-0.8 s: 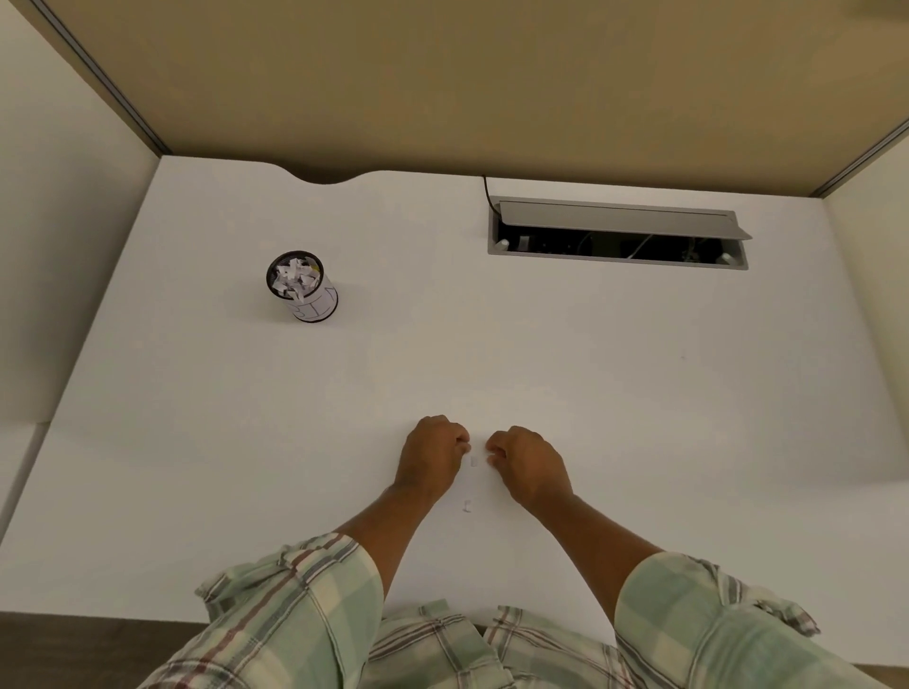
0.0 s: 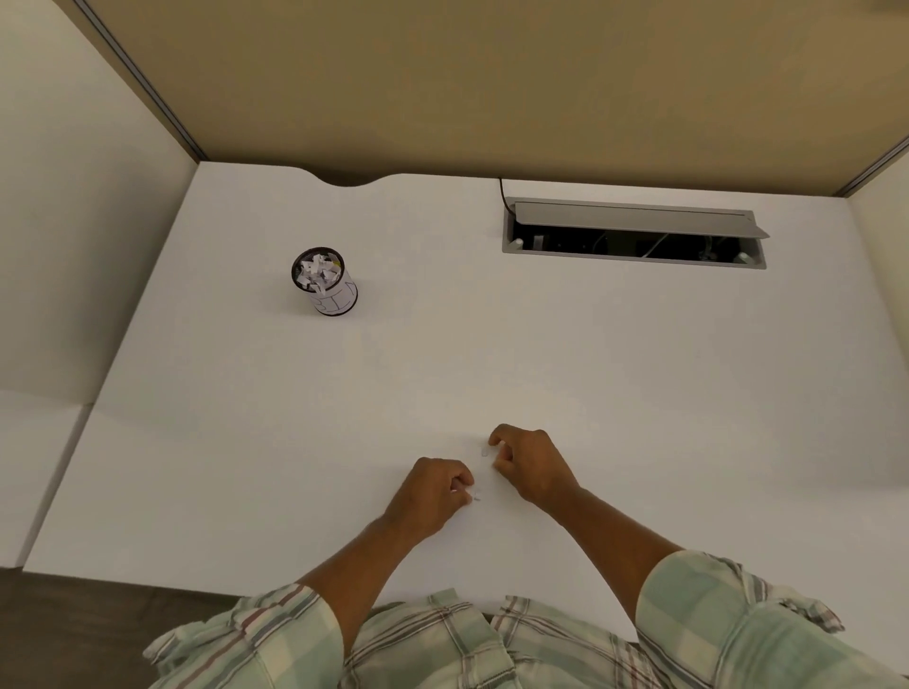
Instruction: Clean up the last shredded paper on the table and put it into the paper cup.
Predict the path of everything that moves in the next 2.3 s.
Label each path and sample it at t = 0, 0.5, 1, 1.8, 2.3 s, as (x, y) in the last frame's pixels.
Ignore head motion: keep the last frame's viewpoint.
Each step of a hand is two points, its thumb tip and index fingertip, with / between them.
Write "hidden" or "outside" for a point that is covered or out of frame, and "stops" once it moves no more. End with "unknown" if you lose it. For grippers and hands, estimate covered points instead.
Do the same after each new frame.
left hand: (467, 496)/(469, 485) (475, 489)/(477, 489) (415, 435)/(421, 443) (290, 267)/(305, 273) (298, 265)/(296, 263)
right hand: (507, 457)/(495, 453) (499, 456)/(497, 464) (482, 424)/(466, 429) (328, 254)/(318, 264) (332, 257)/(319, 259)

